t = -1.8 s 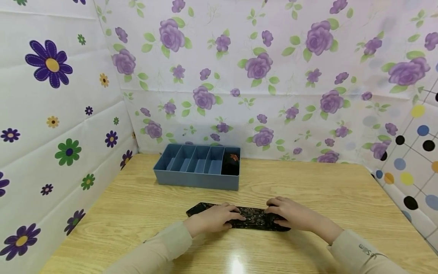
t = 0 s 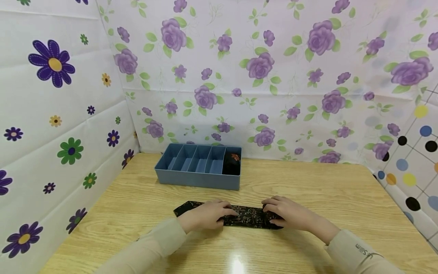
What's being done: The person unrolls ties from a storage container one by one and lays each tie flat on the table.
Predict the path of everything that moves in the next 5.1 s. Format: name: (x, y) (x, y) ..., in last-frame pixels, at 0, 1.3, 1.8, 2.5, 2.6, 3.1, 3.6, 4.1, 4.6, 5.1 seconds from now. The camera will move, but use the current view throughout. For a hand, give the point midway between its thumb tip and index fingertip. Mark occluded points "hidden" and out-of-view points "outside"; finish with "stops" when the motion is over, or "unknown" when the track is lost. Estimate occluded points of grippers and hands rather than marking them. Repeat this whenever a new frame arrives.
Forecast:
black floral patterned tie: (240, 216) (247, 218) (249, 219) (249, 219) (249, 219) (248, 219) (247, 219) (244, 217) (240, 216) (238, 216)
left hand: (229, 215) (248, 220) (248, 221) (248, 221) (248, 220) (245, 220) (240, 220) (236, 219) (230, 218) (229, 217)

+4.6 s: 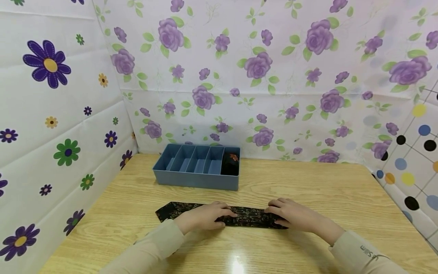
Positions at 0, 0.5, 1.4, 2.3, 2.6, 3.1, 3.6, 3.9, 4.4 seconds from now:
left hand: (229, 219) (228, 217) (241, 221) unknown

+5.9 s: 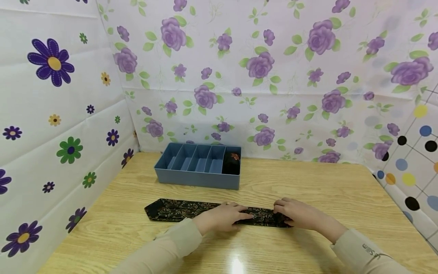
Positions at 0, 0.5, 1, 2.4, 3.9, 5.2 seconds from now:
black floral patterned tie: (240, 216) (240, 216) (240, 216) (241, 216) (242, 216) (225, 210)
left hand: (245, 221) (245, 221) (245, 221) (237, 219) (239, 215) (254, 220)
right hand: (275, 216) (276, 216) (278, 217) (282, 219) (286, 220) (294, 220)

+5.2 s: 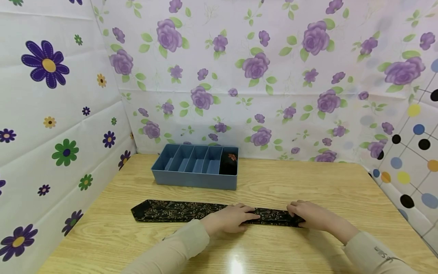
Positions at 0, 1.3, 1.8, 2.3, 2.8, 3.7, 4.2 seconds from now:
black floral patterned tie: (222, 211) (223, 211) (224, 211) (225, 211) (227, 212) (230, 212) (232, 212)
left hand: (252, 220) (252, 220) (252, 220) (253, 221) (253, 221) (268, 224) (271, 225)
right hand: (291, 220) (297, 219) (303, 219) (304, 219) (308, 219) (311, 221) (315, 222)

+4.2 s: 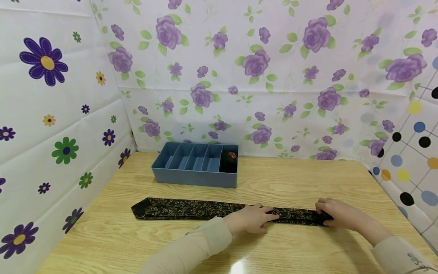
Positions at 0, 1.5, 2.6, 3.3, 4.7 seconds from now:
black floral patterned tie: (232, 210) (236, 210) (240, 209) (244, 210) (248, 211)
right hand: (315, 219) (328, 220) (335, 219) (342, 218) unknown

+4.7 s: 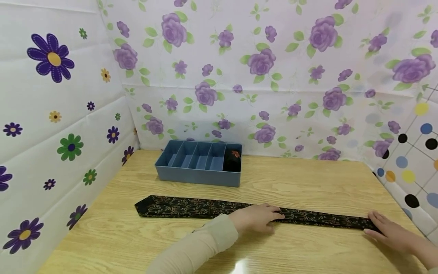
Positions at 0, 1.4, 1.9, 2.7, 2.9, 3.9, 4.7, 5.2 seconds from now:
black floral patterned tie: (251, 211) (261, 213) stops
left hand: (276, 221) (253, 196) (247, 186) (226, 171) (221, 168) (209, 160) stops

